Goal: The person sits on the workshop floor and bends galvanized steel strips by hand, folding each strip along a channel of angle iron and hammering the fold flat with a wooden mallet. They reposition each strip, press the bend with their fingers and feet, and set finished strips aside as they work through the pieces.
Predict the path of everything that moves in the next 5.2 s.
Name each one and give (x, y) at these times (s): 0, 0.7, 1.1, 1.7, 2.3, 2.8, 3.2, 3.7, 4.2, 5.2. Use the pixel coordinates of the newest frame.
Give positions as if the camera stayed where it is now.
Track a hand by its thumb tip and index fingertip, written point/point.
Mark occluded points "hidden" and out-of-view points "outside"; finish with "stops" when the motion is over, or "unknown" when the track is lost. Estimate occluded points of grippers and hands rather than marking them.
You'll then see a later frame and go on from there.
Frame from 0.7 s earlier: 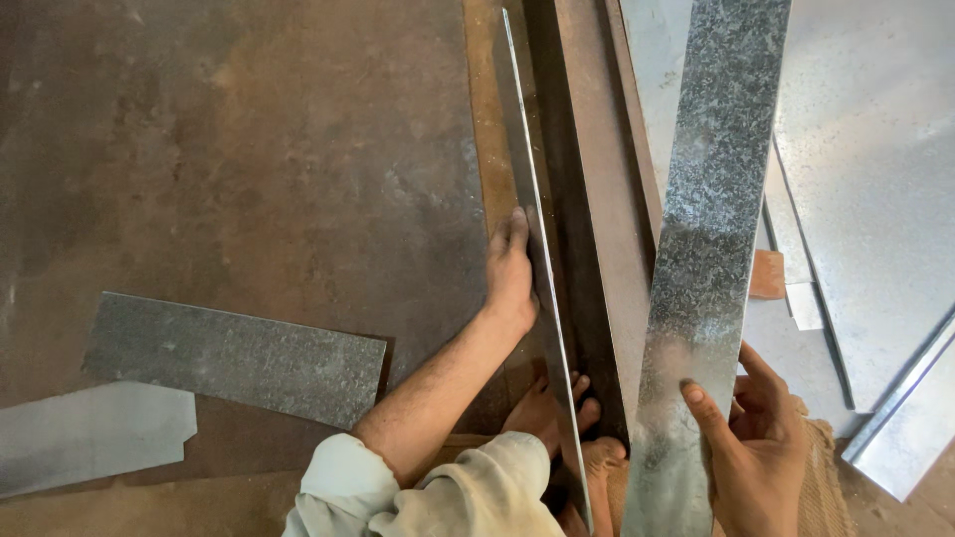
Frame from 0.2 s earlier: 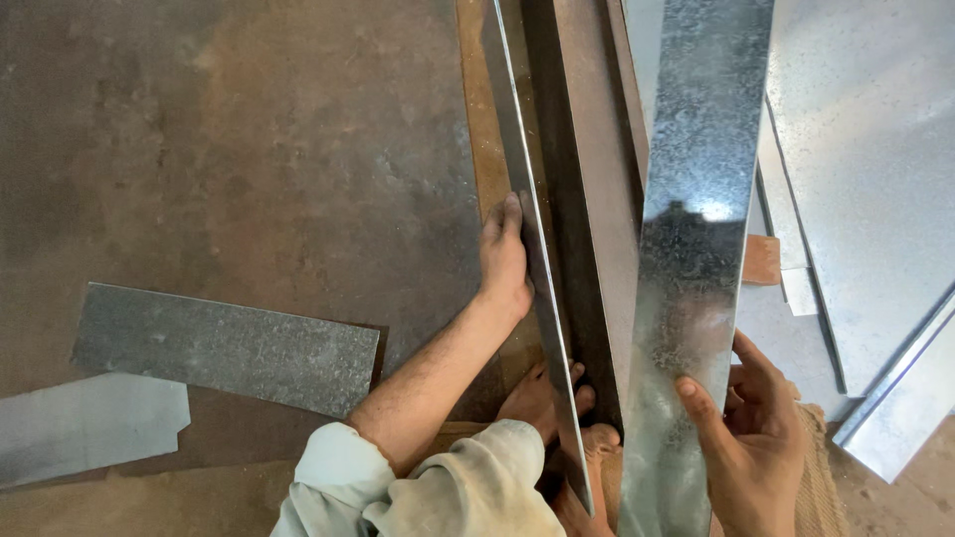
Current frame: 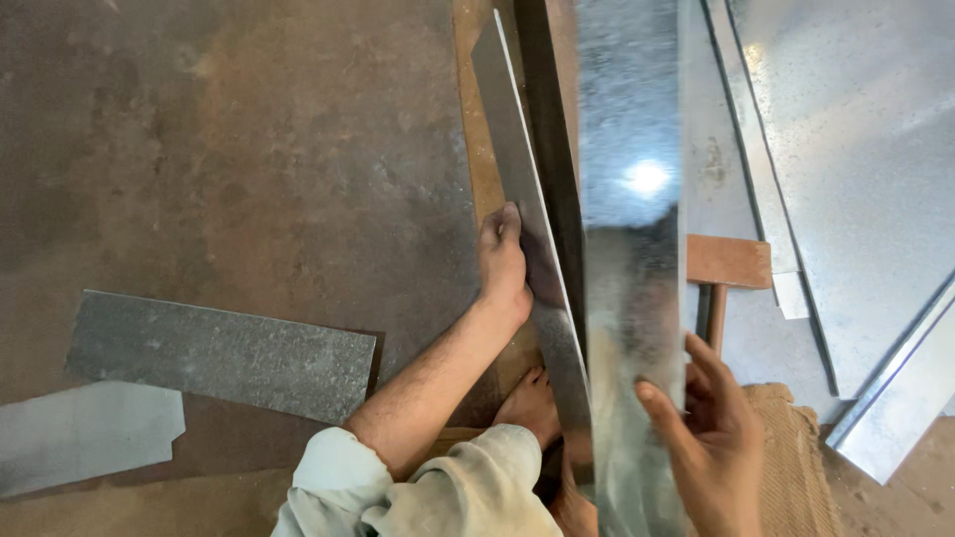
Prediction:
galvanized steel strip: (633, 246) (638, 294) outside (556, 185) (546, 180) (544, 195) (546, 186) (547, 202) (554, 197) (573, 244)
wooden mallet: (722, 286) (722, 286) (722, 286) (722, 286) (721, 289) (743, 356) (686, 343) (705, 345) (805, 368) (697, 264)
left hand: (508, 209)/(520, 208) (600, 285)/(624, 252) (659, 223)/(660, 191) (607, 228)/(544, 204) (594, 230)/(515, 207) (591, 228)/(514, 204) (591, 226)/(512, 202) (591, 227)/(513, 203) (596, 221)/(517, 197) (588, 138)/(537, 100)
right hand: (643, 389)/(682, 340) (720, 369)/(708, 324) (643, 300)/(666, 273) (610, 336)/(610, 320) (702, 341)/(732, 328) (720, 451)/(710, 454) (698, 436)/(702, 455) (703, 415)/(695, 442) (720, 425)/(693, 447) (669, 390)/(675, 394)

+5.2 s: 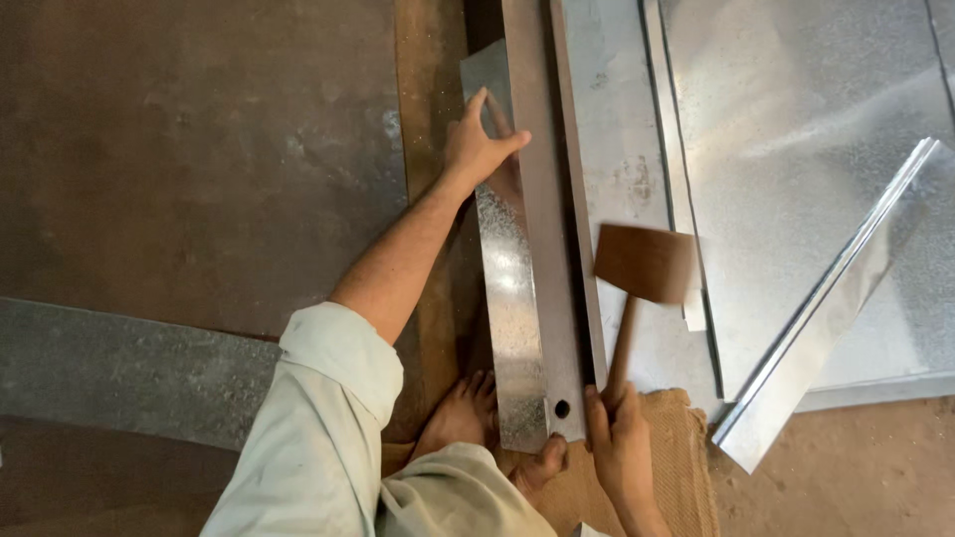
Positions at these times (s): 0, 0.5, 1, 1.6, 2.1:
wooden mallet: (639, 288) (729, 117) (648, 37) (698, 35) (529, 33)
left hand: (530, 140)/(479, 89) (529, 146)/(490, 86) (531, 150)/(491, 88) (531, 148)/(492, 85) (509, 159)/(491, 80)
right hand: (591, 397)/(594, 400) (656, 290)/(648, 294) (592, 136)/(603, 154) (585, 132)/(584, 155) (566, 131)/(593, 140)

